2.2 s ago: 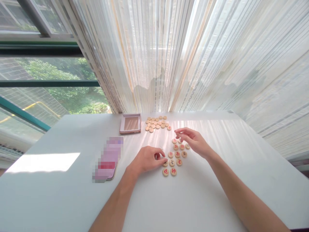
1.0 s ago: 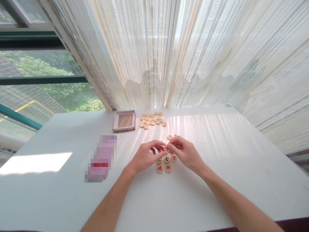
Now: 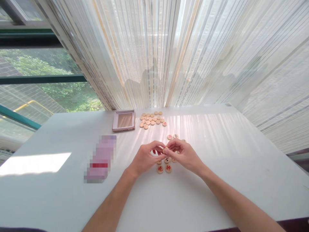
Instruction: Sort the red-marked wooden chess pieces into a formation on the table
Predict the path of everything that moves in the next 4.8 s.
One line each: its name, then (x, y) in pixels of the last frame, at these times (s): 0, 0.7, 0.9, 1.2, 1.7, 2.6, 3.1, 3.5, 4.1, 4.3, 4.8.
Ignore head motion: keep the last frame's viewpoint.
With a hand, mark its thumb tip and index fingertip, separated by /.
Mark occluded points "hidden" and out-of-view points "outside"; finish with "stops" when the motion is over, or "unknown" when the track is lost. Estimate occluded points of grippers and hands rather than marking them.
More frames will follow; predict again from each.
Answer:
round wooden chess piece with red character: (163, 150) (159, 144) (158, 142) (161, 146) (165, 147) stops
left hand: (168, 155)/(166, 149) (162, 148)/(159, 143) (162, 146)/(157, 141) (164, 151)/(159, 144) (163, 147)/(168, 143) (163, 146)/(163, 148) (163, 148)/(162, 144) (167, 153)/(166, 146) (167, 155)/(167, 149) (167, 154)/(165, 147) (165, 151)/(163, 146)
right hand: (165, 152)/(167, 151) (184, 131)/(182, 131) (186, 130)/(184, 130) (165, 154)/(163, 146) (168, 151)/(166, 145) (166, 153)/(162, 147) (168, 150)/(163, 142) (168, 149)/(165, 146) (168, 147)/(167, 148) (170, 146)/(166, 144) (168, 148)/(165, 146)

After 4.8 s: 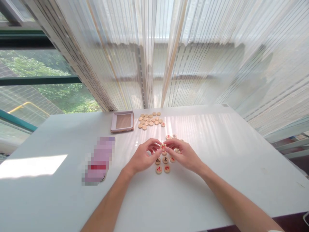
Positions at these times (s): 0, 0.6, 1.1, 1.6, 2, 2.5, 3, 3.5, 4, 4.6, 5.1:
round wooden chess piece with red character: (163, 147) (163, 148) (162, 148) (163, 147) (163, 146) (165, 148) (164, 150) (164, 148) (182, 132) (172, 127) (166, 132)
left hand: (164, 151)/(162, 146) (164, 150)/(161, 146) (161, 145)/(161, 147) (160, 145)/(162, 144) (164, 150)/(163, 143) (165, 153)/(165, 146) (166, 154)/(168, 149) (166, 153)/(166, 146) (153, 141)/(154, 139) stops
right hand: (166, 148)/(163, 146) (165, 152)/(162, 147) (166, 152)/(163, 146) (166, 150)/(163, 145) (168, 148)/(164, 144) (165, 150)/(166, 149) (165, 149)/(169, 151) (167, 148)/(166, 148) (181, 132)/(182, 129) (172, 126)/(172, 126) (166, 129)/(167, 130)

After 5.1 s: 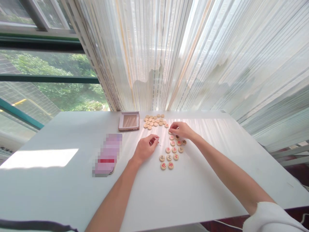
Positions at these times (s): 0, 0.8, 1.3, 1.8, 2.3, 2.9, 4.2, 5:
round wooden chess piece with red character: (149, 128) (149, 128) (149, 128) hidden hidden (174, 126) (167, 159) (167, 157)
left hand: (158, 141)/(160, 139) (157, 140)/(159, 139) (156, 139)/(158, 139) (155, 133)/(154, 125) (150, 145)/(151, 144) (178, 121)/(179, 124) (166, 157)/(165, 155) (167, 160)/(166, 153)
right hand: (170, 130)/(171, 131) (171, 130)/(171, 131) (186, 125)/(183, 128) (187, 125)/(183, 129) (187, 125)/(183, 130) (184, 133)/(182, 128) (169, 161)/(168, 155) (171, 157)/(167, 152)

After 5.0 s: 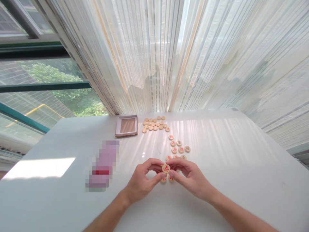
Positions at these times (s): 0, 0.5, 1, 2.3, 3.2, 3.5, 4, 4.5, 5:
round wooden chess piece with red character: (166, 168) (166, 168) (167, 170) (165, 168) (163, 171) (163, 175) (164, 170) (166, 171) (168, 173)
left hand: (165, 175)/(164, 165) (164, 173)/(164, 164) (164, 176)/(167, 168) (164, 174)/(164, 165) (166, 173)/(162, 170) (164, 170)/(163, 172) (162, 169)/(164, 167) (166, 177)/(167, 169) (167, 179)/(168, 171)
right hand: (169, 172)/(165, 165) (171, 171)/(167, 163) (169, 173)/(169, 169) (169, 171)/(166, 168) (168, 177)/(164, 171) (167, 180)/(163, 173) (168, 174)/(164, 167) (170, 171)/(165, 168) (167, 175)/(170, 173)

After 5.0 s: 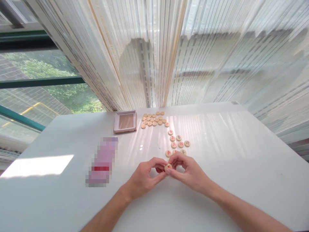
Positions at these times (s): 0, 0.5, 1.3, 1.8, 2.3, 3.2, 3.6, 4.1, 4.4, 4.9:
round wooden chess piece with red character: (168, 168) (168, 167) (165, 164) (165, 169) (166, 163) (169, 169) (167, 168) (163, 161) (154, 149) (160, 147)
left hand: (167, 173)/(168, 166) (167, 173)/(168, 165) (165, 165)/(165, 163) (166, 167)/(164, 167) (163, 166)/(164, 159) (167, 176)/(172, 168) (166, 174)/(169, 166) (162, 167)/(163, 158) (153, 154)/(154, 148) (154, 153)/(156, 151)
right hand: (167, 169)/(169, 167) (170, 163)/(169, 166) (169, 167)/(166, 163) (169, 174)/(166, 170) (169, 168)/(166, 162) (167, 170)/(170, 169) (170, 165)/(169, 167) (171, 164)/(169, 159) (191, 135)/(190, 134) (193, 132)/(192, 131)

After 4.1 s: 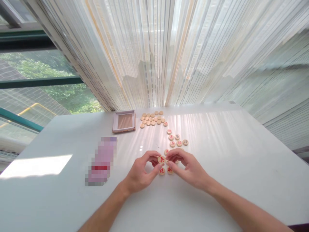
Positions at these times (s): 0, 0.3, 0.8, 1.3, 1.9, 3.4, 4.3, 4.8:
round wooden chess piece with red character: (161, 160) (152, 148) (159, 146) (164, 144) stops
round wooden chess piece with red character: (159, 122) (159, 122) (159, 122) (159, 122) (159, 122) (159, 122) (163, 135) (166, 146)
left hand: (161, 166)/(161, 157) (151, 152)/(152, 147) (153, 152)/(155, 150) (164, 143)/(167, 143) (164, 147)/(168, 145) (156, 135)/(161, 130) (153, 139)/(155, 137) (166, 149)/(164, 148)
right hand: (169, 163)/(167, 158) (189, 134)/(188, 133) (192, 130)/(190, 130) (191, 130)/(189, 130) (191, 131)/(189, 131) (191, 130)/(189, 130) (190, 131)/(189, 131) (171, 158)/(168, 147)

